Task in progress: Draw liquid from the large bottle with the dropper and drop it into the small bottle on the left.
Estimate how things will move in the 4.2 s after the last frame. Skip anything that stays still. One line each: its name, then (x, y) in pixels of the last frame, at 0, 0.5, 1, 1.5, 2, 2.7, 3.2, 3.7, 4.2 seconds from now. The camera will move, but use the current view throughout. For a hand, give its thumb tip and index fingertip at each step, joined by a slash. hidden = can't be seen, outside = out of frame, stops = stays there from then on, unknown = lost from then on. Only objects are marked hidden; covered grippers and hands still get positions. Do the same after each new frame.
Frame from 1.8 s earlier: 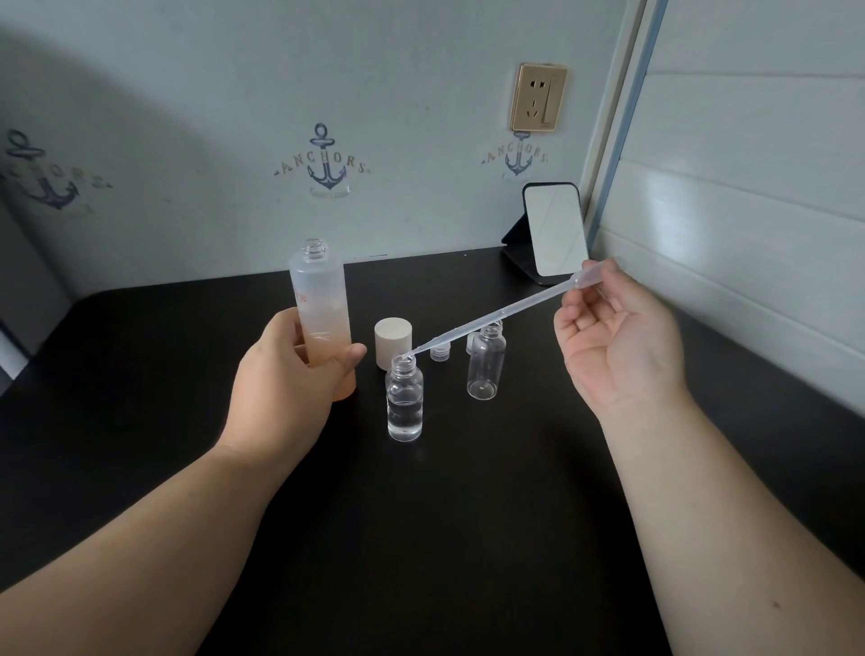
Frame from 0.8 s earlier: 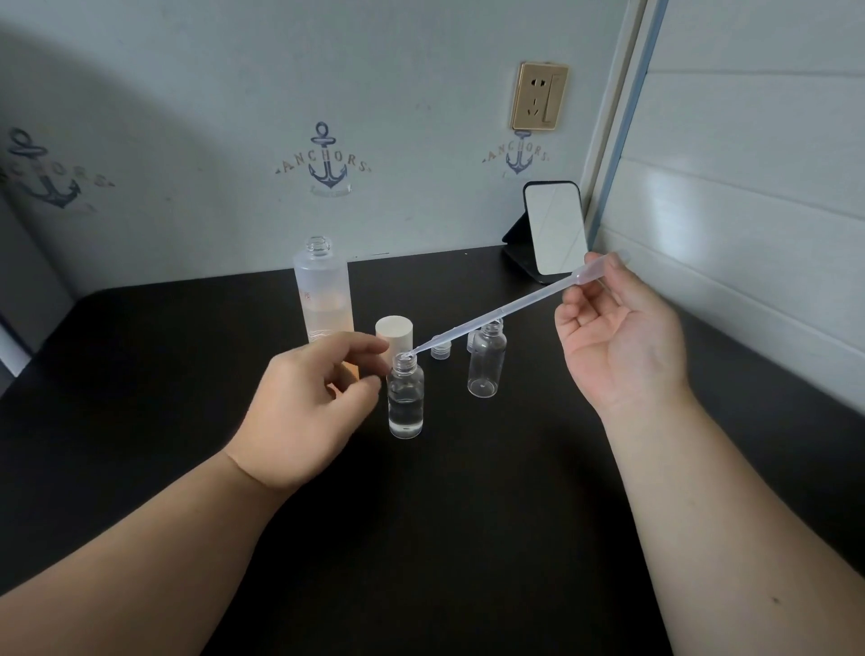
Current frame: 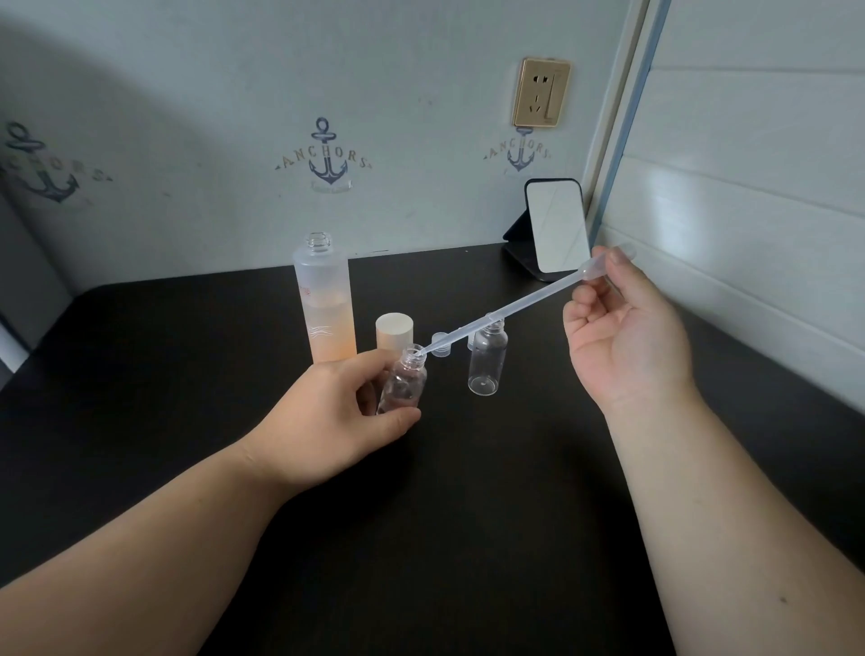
large frosted orange bottle: (326, 311) (326, 311) (326, 311) (326, 311) (326, 313) (363, 321) (374, 335) (381, 339) (371, 337)
plastic dropper: (527, 300) (526, 300) (521, 299) (522, 299) (514, 284) (526, 269) (506, 288) (459, 314) (482, 293)
left hand: (416, 414)/(411, 385) (415, 414)/(407, 388) (420, 415)/(414, 384) (375, 368)/(387, 347) (363, 340)/(329, 307) (371, 359)/(371, 314) (366, 369)/(363, 312) (371, 371)/(368, 316) (364, 367)/(360, 312)
right hand: (597, 256)/(589, 256) (595, 262)/(586, 256) (597, 258)/(587, 259) (605, 259)/(596, 270) (598, 261)/(586, 266) (609, 256)/(594, 259) (572, 265)/(568, 261) (512, 290)/(502, 284) (551, 270)/(535, 268)

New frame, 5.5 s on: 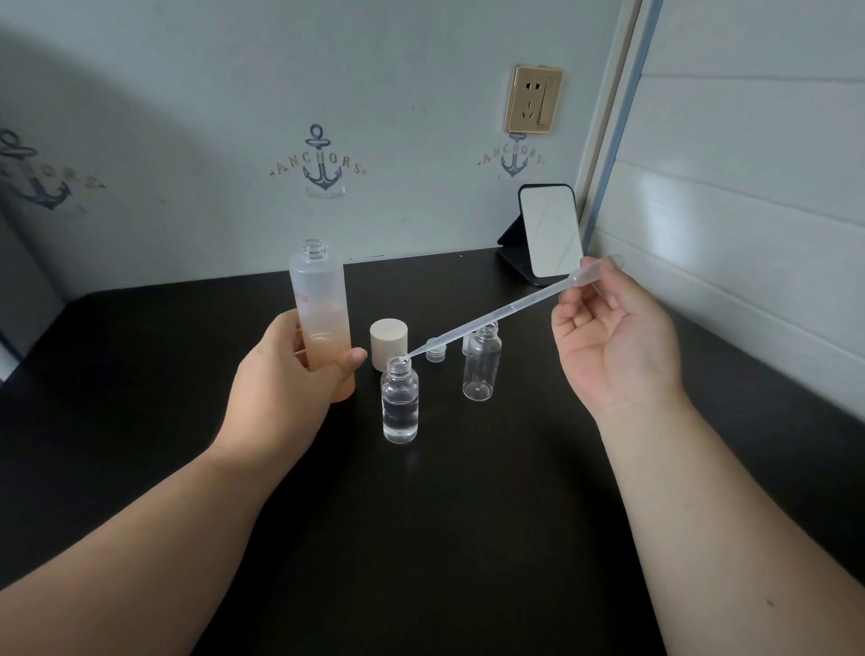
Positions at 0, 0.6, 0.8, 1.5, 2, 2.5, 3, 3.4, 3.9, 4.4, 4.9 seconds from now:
large frosted orange bottle: (323, 321) (322, 319) (322, 319) (322, 319) (322, 319) (322, 319) (322, 319) (323, 320) (350, 322) (356, 336) (368, 341)
plastic dropper: (515, 307) (516, 305) (515, 305) (517, 304) (515, 306) (515, 302) (513, 291) (505, 278) (515, 268) (501, 288) (454, 314)
left hand: (359, 346)/(316, 310) (362, 384)/(370, 346) (409, 425)/(412, 382) (419, 424)/(411, 398) (417, 423)/(410, 399) (421, 429)/(402, 405) (321, 333)/(285, 302) (352, 343)/(319, 302) (359, 357)/(347, 307) (347, 367)/(340, 310) (352, 372)/(346, 313)
right hand: (592, 262)/(583, 269) (590, 262)/(579, 265) (591, 260)/(579, 261) (584, 264)/(580, 262) (581, 267)/(578, 263) (586, 265)/(580, 264) (593, 263)/(586, 269) (594, 259)/(583, 266) (599, 256)/(589, 259) (568, 270)/(570, 266) (513, 293)/(505, 286)

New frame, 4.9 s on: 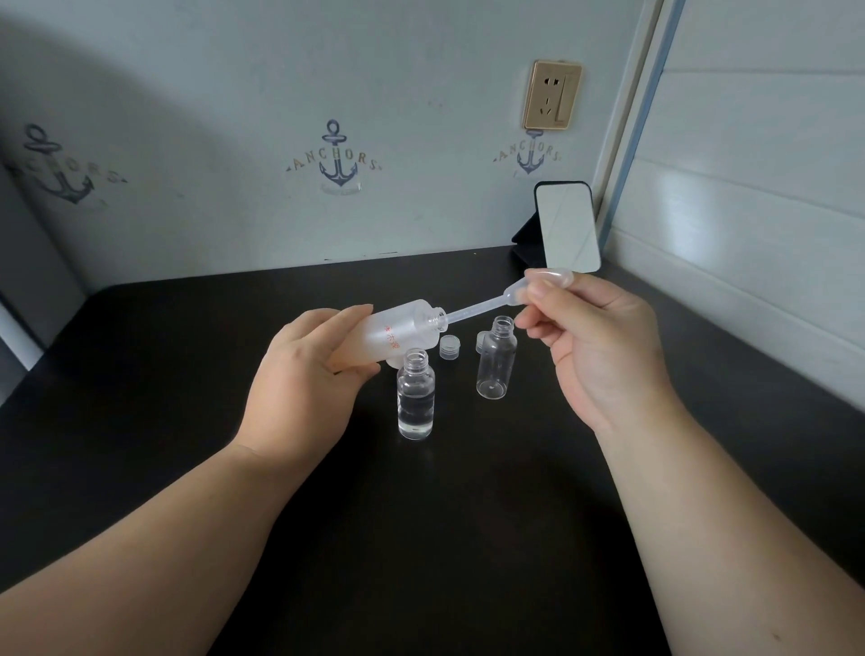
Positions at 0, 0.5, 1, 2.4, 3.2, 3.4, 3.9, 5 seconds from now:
large frosted orange bottle: (383, 337) (380, 335) (374, 334) (342, 316) stops
plastic dropper: (470, 311) (461, 309) (500, 287) (530, 304) stops
left hand: (366, 368)/(361, 309) (369, 368)/(363, 306) (365, 363)/(352, 302) (315, 346)/(305, 303) (431, 424)/(416, 404) (431, 425)/(419, 402) (432, 424)/(419, 398) (430, 426)/(424, 396)
right hand: (531, 291)/(523, 283) (517, 294)/(502, 290) (573, 268)/(557, 266) (613, 260)/(604, 269) (610, 256)/(606, 262) (612, 258)/(606, 259) (605, 260)/(606, 258) (602, 268)/(607, 257)

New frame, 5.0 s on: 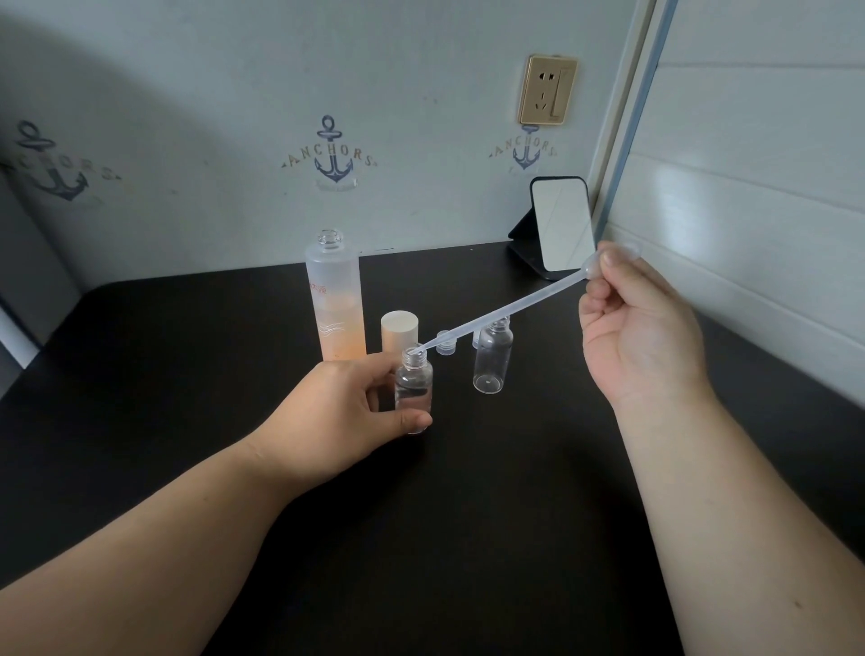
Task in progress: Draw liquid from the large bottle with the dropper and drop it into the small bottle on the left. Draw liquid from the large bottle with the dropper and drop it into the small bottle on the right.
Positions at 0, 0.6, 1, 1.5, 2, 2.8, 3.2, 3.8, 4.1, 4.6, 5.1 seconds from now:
plastic dropper: (530, 299) (527, 290) (525, 284) (525, 276) (527, 274) (528, 274) (524, 276) (492, 288) (472, 280) (459, 267) (480, 250)
small clear bottle: (414, 390) (414, 386) (415, 373) (418, 343) (412, 346) stops
small clear bottle: (493, 356) (493, 356) (493, 356) (493, 356) (493, 356) (493, 356) (494, 362) (395, 406) (391, 412) stops
left hand: (426, 420)/(420, 391) (430, 419)/(421, 392) (436, 396)/(413, 366) (441, 361)/(406, 347) (439, 367)/(398, 350) (509, 364)/(456, 337) (505, 384)/(485, 365) (412, 440)/(406, 409) (385, 451)/(397, 412) (362, 341)/(315, 297) (355, 341)/(343, 309)
right hand: (596, 262)/(602, 251) (602, 260)/(603, 261) (596, 274)/(603, 275) (596, 281)/(597, 278) (599, 278)/(598, 278) (600, 282)/(597, 281) (597, 282)/(593, 280) (564, 285)/(558, 281) (550, 271)/(538, 273) (531, 260)/(524, 259) (566, 247)/(553, 253)

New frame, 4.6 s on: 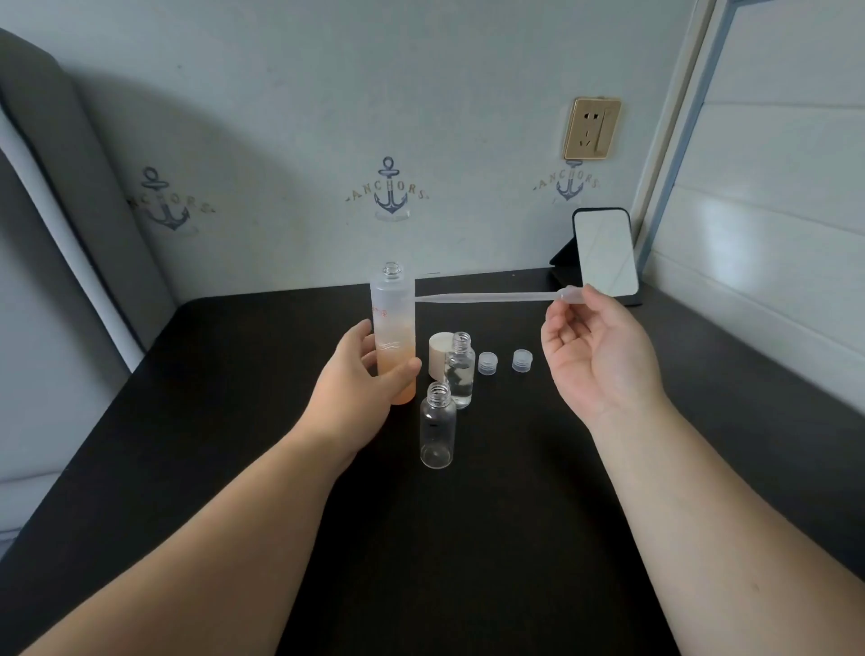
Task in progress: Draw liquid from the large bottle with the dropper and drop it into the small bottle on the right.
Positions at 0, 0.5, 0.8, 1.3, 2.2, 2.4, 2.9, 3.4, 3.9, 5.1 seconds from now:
large frosted orange bottle: (395, 334) (395, 328) (398, 329) (399, 335) (414, 347) (413, 345) (402, 344) (378, 323) (380, 331) (385, 333)
plastic dropper: (503, 296) (524, 282) (536, 286) (539, 291) (476, 331) (478, 327) (509, 307) (550, 294) (540, 323) (543, 324)
left hand: (414, 359)/(373, 318) (408, 359)/(400, 331) (404, 359)/(402, 334) (397, 362)/(396, 327) (399, 372)/(392, 320) (398, 371)/(391, 319) (392, 367)/(382, 318) (390, 349)/(382, 337) (408, 353)/(383, 330) (454, 444)/(441, 431)
right hand: (570, 292)/(564, 291) (604, 281)/(591, 287) (613, 278)/(600, 280) (621, 276)/(617, 282) (514, 317)/(506, 313) (525, 311)/(517, 304) (573, 286)/(562, 285) (635, 274)/(627, 283) (607, 280)/(599, 291) (604, 276)/(599, 279)

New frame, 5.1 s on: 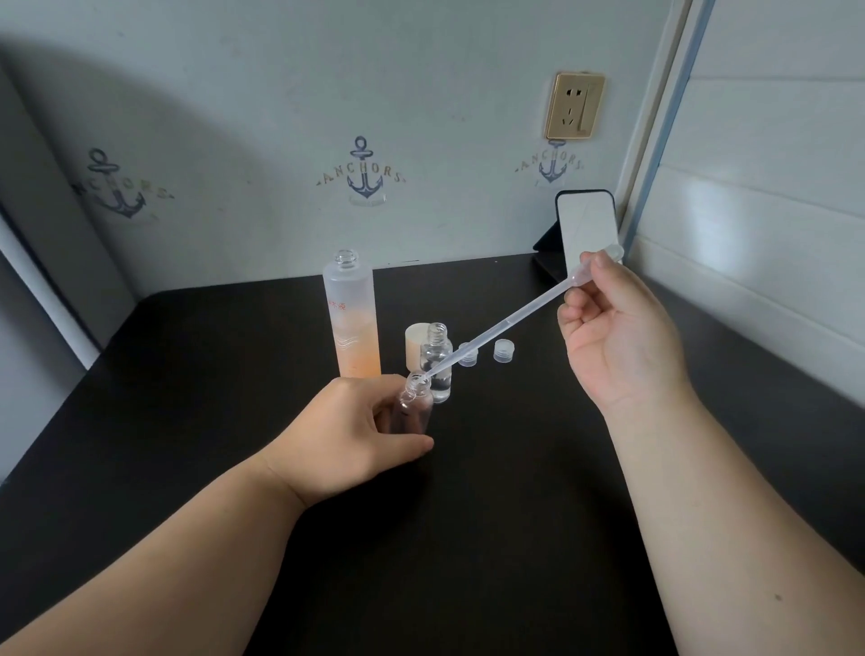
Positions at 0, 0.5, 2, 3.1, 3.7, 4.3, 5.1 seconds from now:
large frosted orange bottle: (353, 325) (353, 325) (353, 332) (366, 340) (381, 349) (373, 348) (353, 330)
plastic dropper: (523, 312) (513, 306) (498, 297) (519, 282) (450, 325) (473, 304) (530, 276)
left hand: (430, 442)/(417, 428) (431, 439)/(433, 407) (372, 369)/(360, 337) (354, 377)/(345, 333) (360, 382)/(352, 331) (358, 381)/(345, 329) (361, 365)/(346, 333)
right hand: (587, 260)/(581, 263) (572, 265)/(567, 262) (573, 268)/(564, 281) (589, 262)/(586, 264) (499, 300)/(490, 295) (534, 280)/(521, 281) (613, 261)/(605, 268)

